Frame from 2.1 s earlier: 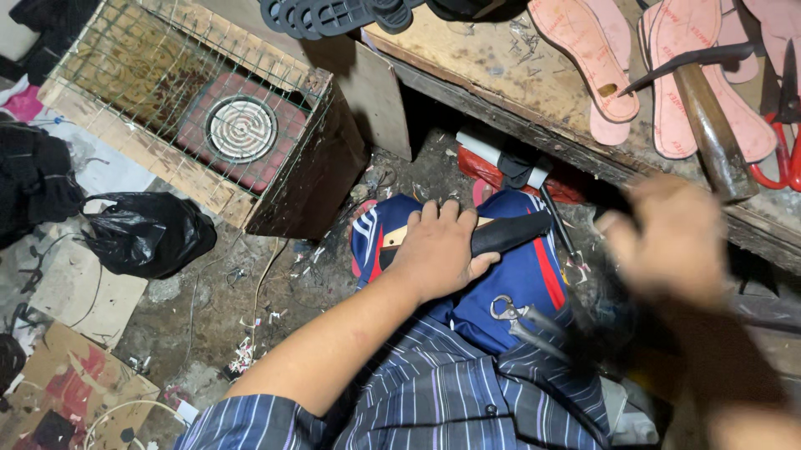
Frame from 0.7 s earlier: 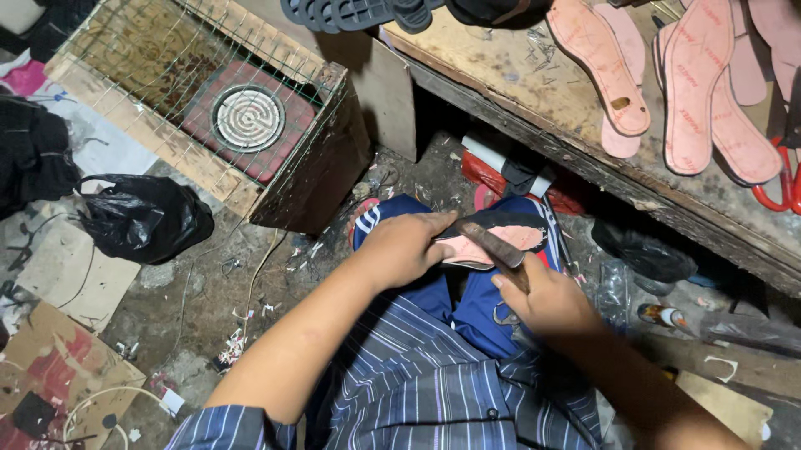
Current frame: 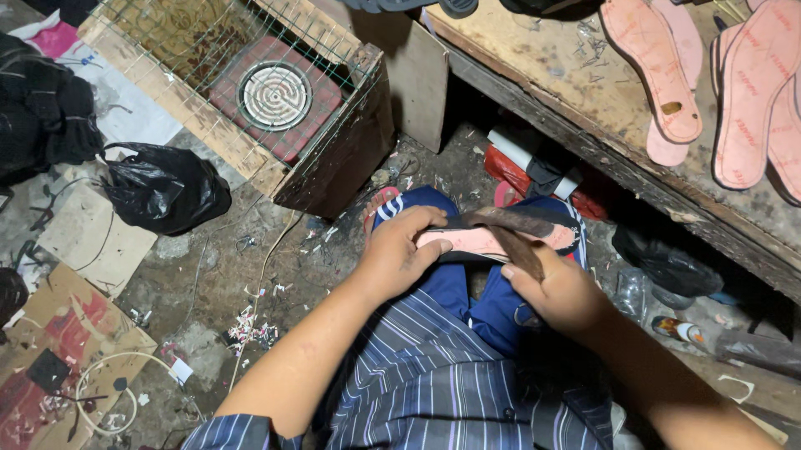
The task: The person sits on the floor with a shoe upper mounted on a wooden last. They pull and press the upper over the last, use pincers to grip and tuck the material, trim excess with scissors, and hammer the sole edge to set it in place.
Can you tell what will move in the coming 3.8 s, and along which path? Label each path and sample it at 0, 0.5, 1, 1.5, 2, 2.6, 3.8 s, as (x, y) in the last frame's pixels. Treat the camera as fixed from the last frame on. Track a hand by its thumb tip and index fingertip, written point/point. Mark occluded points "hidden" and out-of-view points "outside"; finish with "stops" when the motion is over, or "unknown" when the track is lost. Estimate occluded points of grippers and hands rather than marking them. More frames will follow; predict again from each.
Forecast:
black shoe upper on wooden last: (486, 238) (486, 236) (486, 237) (491, 236) (497, 245) (493, 254) (513, 261)
wooden-handled cobbler's hammer: (513, 246) (536, 257) (551, 252) (547, 245) (602, 245) (580, 191) (776, 156)
metal pincers: (528, 320) (528, 320) (528, 320) (528, 320) (528, 320) (528, 320) (661, 349)
left hand: (447, 246)/(440, 223) (449, 244)/(425, 237) (449, 242)/(424, 235) (446, 236)/(426, 225) (440, 257)/(444, 221) (440, 284)/(439, 235) (471, 311)/(483, 243)
right hand: (512, 276)/(518, 246) (508, 279)/(512, 247) (526, 281)/(535, 268) (545, 281)/(561, 262) (593, 288)/(608, 255) (597, 247)/(601, 200) (608, 354)/(603, 322)

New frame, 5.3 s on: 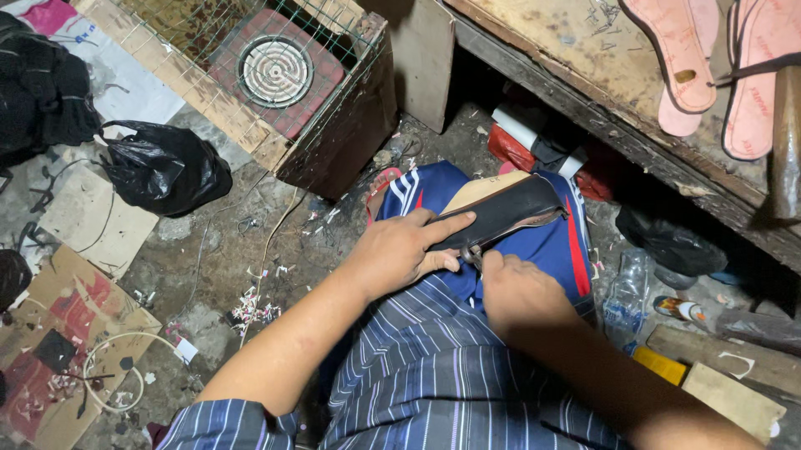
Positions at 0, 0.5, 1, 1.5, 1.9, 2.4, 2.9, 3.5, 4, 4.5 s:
black shoe upper on wooden last: (491, 212) (493, 207) (495, 203) (499, 200) (503, 198) (508, 198) (514, 199) (486, 219) (484, 232) (482, 229)
wooden-handled cobbler's hammer: (787, 125) (787, 125) (787, 125) (787, 125) (787, 125) (787, 125) (787, 125) outside (562, 251) (531, 248)
metal pincers: (476, 257) (487, 246) (492, 241) (498, 237) (497, 235) (536, 270) (544, 318) (535, 308) stops
left hand: (458, 263)/(471, 216) (460, 241)/(473, 206) (469, 236)/(486, 202) (476, 230)/(491, 196) (481, 223)/(491, 187) (492, 211)/(496, 179) (503, 212)/(495, 169) (450, 254)/(442, 214) (451, 251)/(453, 227) (452, 248)/(452, 227)
right hand: (497, 280)/(498, 270) (511, 267)/(509, 239) (514, 259)/(516, 247) (522, 254)/(527, 246) (524, 254)/(529, 247) (555, 278)/(552, 253) (559, 329)/(568, 278) (744, 183)/(762, 170) (566, 279)/(580, 247) (528, 274)/(557, 268)

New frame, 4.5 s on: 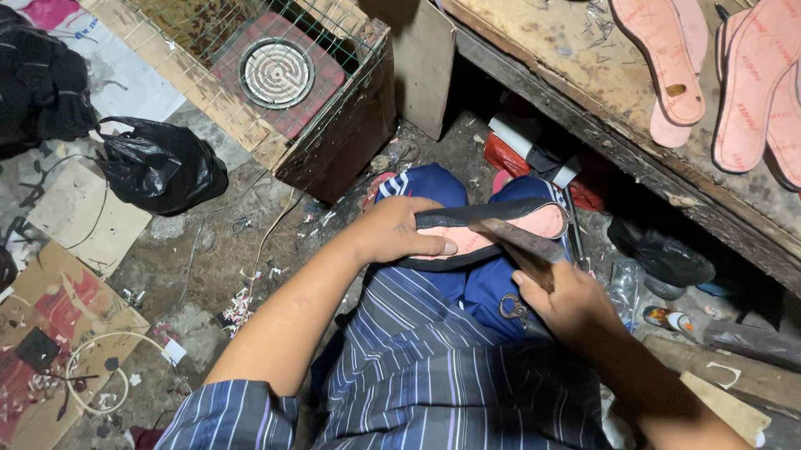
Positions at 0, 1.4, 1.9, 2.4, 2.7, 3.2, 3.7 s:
black shoe upper on wooden last: (478, 234) (488, 224) (470, 209) (475, 219) (485, 209) (474, 211) (480, 209)
wooden-handled cobbler's hammer: (526, 254) (477, 244) (490, 224) (519, 217) (482, 240) (529, 221) (548, 215)
left hand: (447, 252)/(448, 231) (453, 254)/(445, 218) (445, 233)/(440, 186) (440, 263)/(432, 205) (439, 262)/(428, 200) (443, 257)/(438, 203) (442, 258)/(437, 205)
right hand: (521, 280)/(550, 275) (491, 279)/(514, 264) (506, 263)/(516, 220) (532, 276)/(546, 222) (505, 292)/(510, 245) (541, 273)/(555, 221) (563, 257)/(577, 209)

